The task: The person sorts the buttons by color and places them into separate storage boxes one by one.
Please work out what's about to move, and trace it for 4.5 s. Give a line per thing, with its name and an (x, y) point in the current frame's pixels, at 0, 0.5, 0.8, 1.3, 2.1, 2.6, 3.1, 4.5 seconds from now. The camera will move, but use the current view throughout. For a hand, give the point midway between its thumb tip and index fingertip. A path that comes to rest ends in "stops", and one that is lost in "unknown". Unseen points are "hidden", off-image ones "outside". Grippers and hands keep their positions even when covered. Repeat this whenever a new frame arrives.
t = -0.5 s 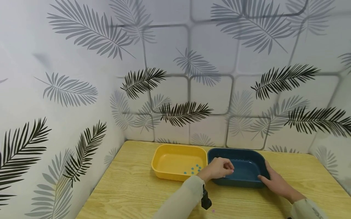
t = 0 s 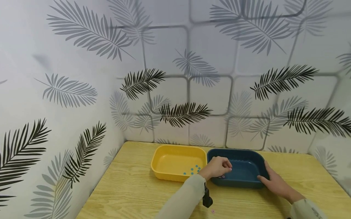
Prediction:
left hand: (228, 165) (228, 164) (227, 163) (225, 163) (217, 192) (212, 204) (213, 204) (213, 200)

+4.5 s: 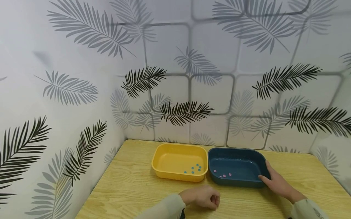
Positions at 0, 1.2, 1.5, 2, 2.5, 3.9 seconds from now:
small pink button: hidden (214, 166) (215, 163) (219, 162) stops
left hand: (214, 199) (213, 163) (214, 160) (217, 158) (220, 158) (219, 156)

